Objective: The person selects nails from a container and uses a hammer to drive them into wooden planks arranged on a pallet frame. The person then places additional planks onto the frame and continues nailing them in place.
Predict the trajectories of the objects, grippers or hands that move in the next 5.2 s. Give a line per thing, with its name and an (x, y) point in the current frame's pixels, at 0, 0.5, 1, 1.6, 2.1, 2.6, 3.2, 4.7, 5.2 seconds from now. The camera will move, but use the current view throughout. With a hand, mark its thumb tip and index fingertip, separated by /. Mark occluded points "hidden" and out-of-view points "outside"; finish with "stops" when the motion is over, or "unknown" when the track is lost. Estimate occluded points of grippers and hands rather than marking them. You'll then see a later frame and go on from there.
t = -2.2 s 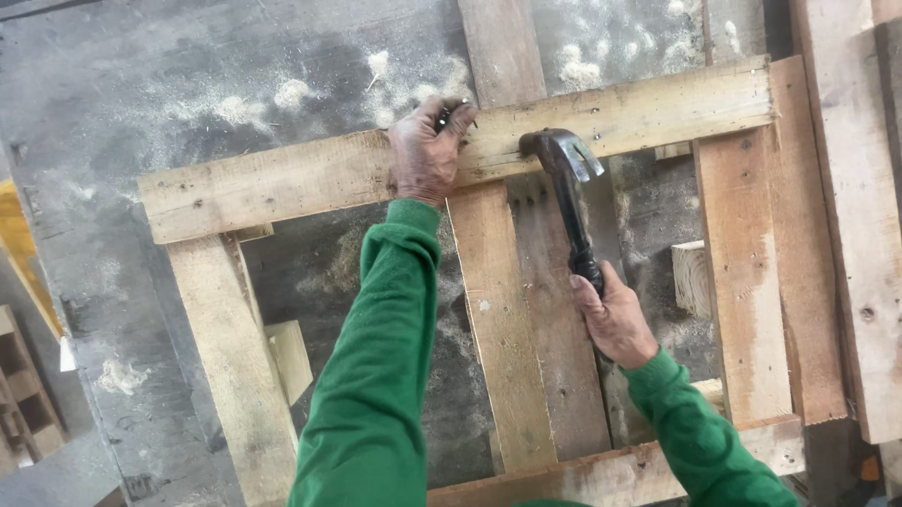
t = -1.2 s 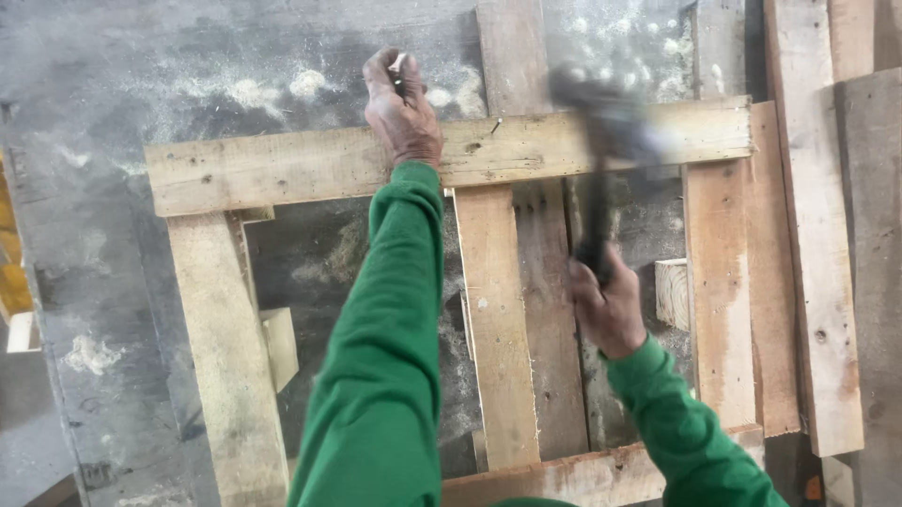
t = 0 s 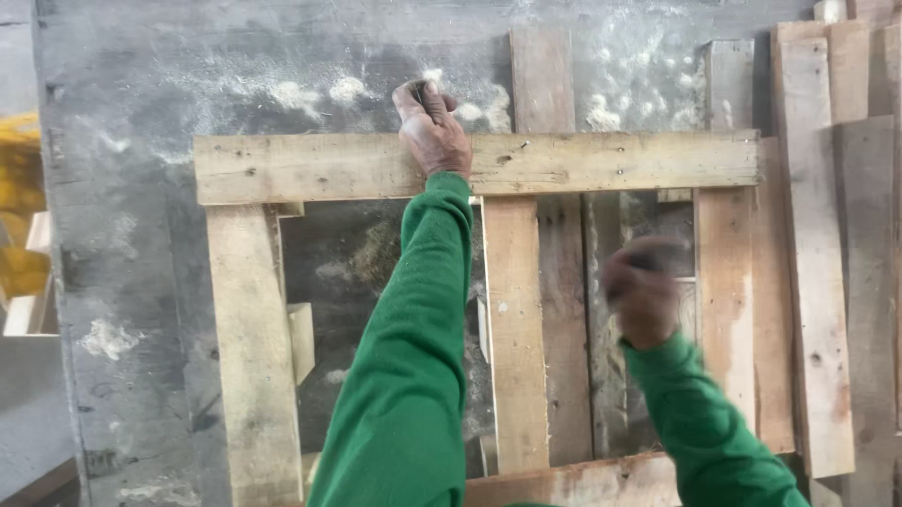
claw hammer with black handle: (754, 208) (864, 282) (884, 256) (658, 269) outside outside outside outside outside
handful of nails: (421, 94) (420, 92) (422, 89) (419, 94) (569, 409) hidden hidden hidden hidden
left hand: (420, 80)/(426, 79) (426, 80)/(422, 75) (427, 80)/(415, 65) (426, 87)/(429, 83) (569, 378)/(579, 380) outside outside/(507, 500) outside outside
right hand: (578, 248)/(576, 257) (740, 227)/(703, 220) (806, 290)/(744, 245) (577, 308)/(568, 316) outside outside outside outside outside

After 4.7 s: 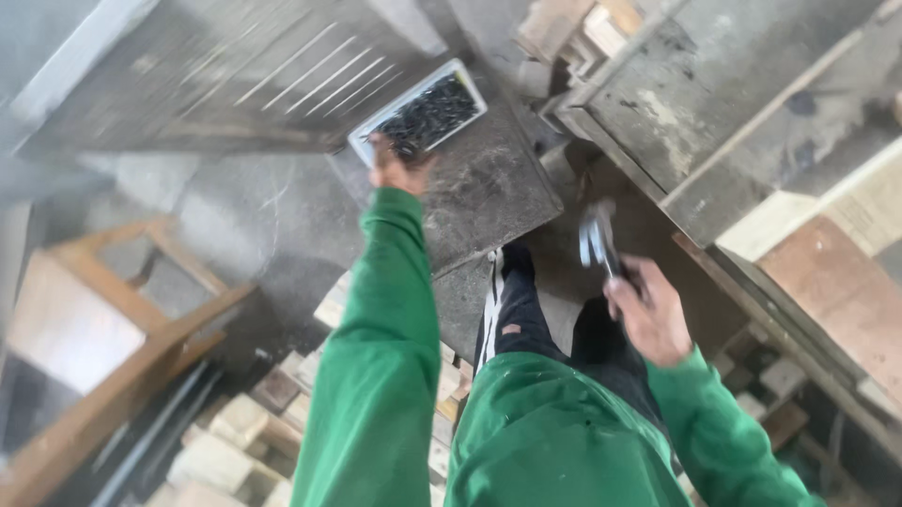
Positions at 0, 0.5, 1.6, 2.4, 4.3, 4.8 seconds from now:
claw hammer with black handle: (613, 261) (681, 163) hidden hidden (704, 243) (704, 243)
left hand: (382, 137)/(395, 137) (594, 253)/(581, 216) outside outside unknown
right hand: (613, 283)/(613, 262) (699, 158)/(734, 133) outside outside outside outside

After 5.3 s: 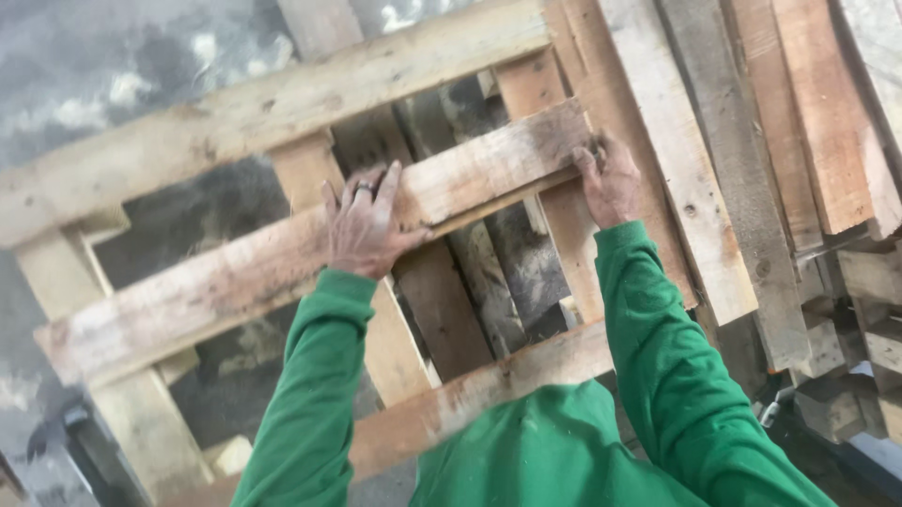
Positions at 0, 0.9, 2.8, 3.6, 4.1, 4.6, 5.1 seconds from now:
pinkish-white stained plank: (321, 242) (313, 193) (376, 150) stops
yellow knotty plank with split end: (416, 239) (359, 256) (420, 226) (366, 215) stops
greenish-grey mouldy plank: (850, 103) (850, 103) (850, 103) (850, 103) (850, 103) (866, 59) outside
left hand: (431, 237)/(392, 165) (426, 191)/(377, 134) (455, 222)/(414, 191) (695, 205)/(702, 174) (717, 212)/(703, 206) (716, 209)/(706, 203) (715, 214)/(702, 209)
right hand: (577, 154)/(596, 134) (584, 97)/(581, 90) unknown

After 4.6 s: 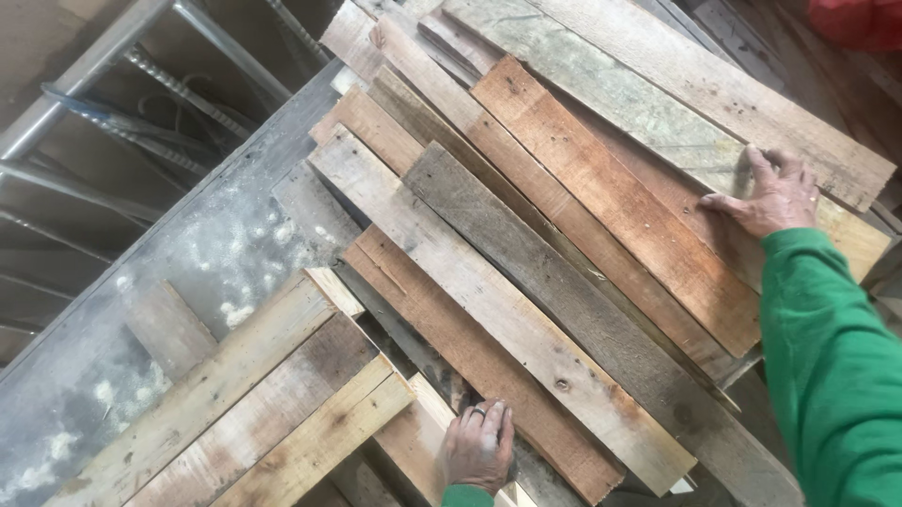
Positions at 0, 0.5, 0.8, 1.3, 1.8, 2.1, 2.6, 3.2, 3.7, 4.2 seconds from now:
greenish-grey mouldy plank: (669, 124) (692, 118) (629, 248) outside outside outside outside outside outside outside
left hand: (507, 412)/(501, 403) (507, 420)/(500, 411) (509, 418)/(501, 406) outside outside outside outside outside outside outside
right hand: (708, 205)/(750, 157) (778, 174)/(776, 163) (699, 325)/(692, 300) outside outside (435, 421)/(438, 401) (428, 415)/(430, 397) (416, 419)/(411, 403) (390, 410)/(384, 396) (441, 401)/(433, 387)

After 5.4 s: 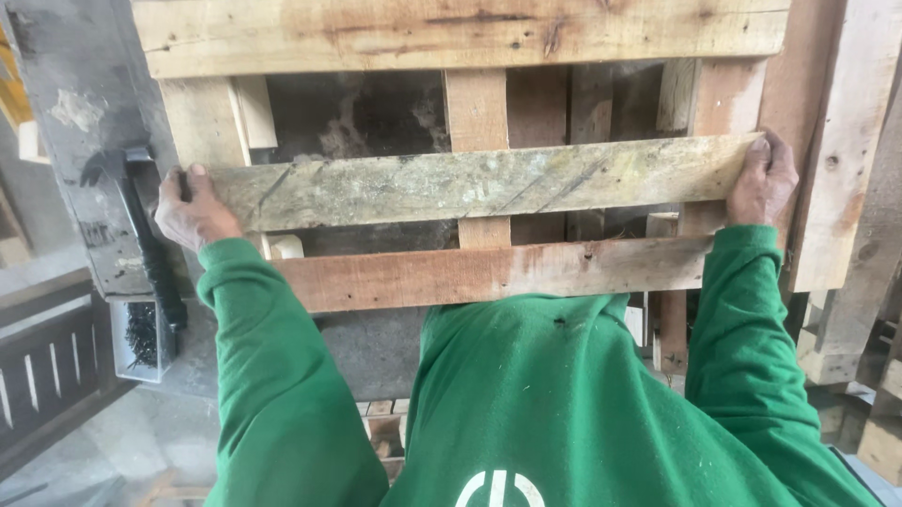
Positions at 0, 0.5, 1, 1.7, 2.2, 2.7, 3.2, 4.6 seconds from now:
greenish-grey mouldy plank: (479, 183) (477, 189) (478, 215) (475, 163) (467, 195) (478, 194) (476, 193) (480, 205)
left hand: (194, 163)/(175, 164) (151, 192)/(149, 194) (184, 232)/(174, 225) (216, 162)/(190, 161) (204, 175)/(185, 176) (493, 199)/(476, 154) (535, 229)/(558, 154) (543, 239)/(602, 199)
right hand: (762, 137)/(763, 127) (807, 159)/(808, 159) (778, 182)/(782, 190) (752, 118)/(763, 115) (739, 169)/(744, 152) (744, 180)/(745, 160) (739, 178)/(740, 161) (747, 182)/(744, 166)

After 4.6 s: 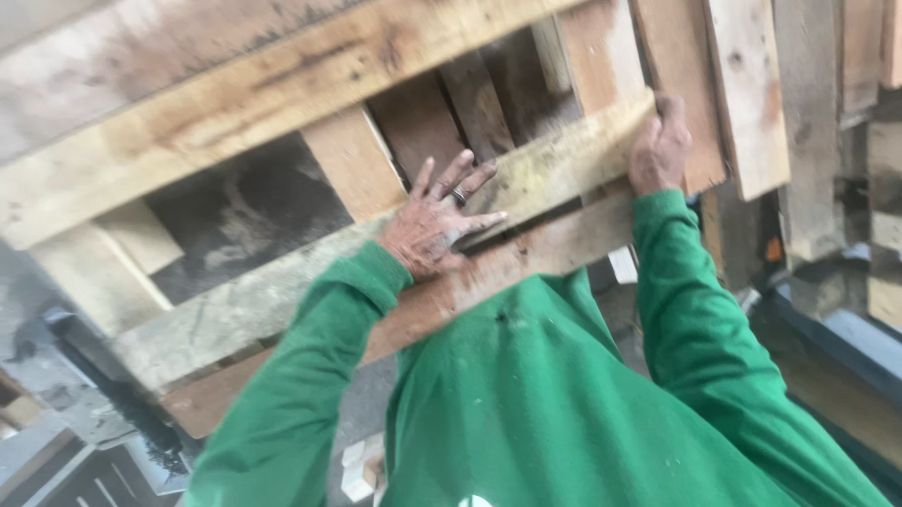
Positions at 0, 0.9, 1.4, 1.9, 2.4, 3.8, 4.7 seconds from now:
pinkish-white stained plank: (169, 59) (169, 59) (169, 59) (169, 59) (169, 59) (169, 59) outside
yellow knotty plank with split end: (296, 87) (308, 115) (345, 150) (340, 149) (346, 157) (335, 131) (333, 110)
left hand: (464, 265)/(508, 206) (364, 144)/(287, 58) (403, 176)/(343, 144) (381, 172)/(344, 131) (430, 153)/(383, 74) (422, 142)/(390, 43) (350, 29)/outside
right hand: (662, 121)/(655, 102) outside (639, 58)/outside (637, 48)/(640, 1) (628, 6)/(638, 0) (637, 11)/(635, 14) outside

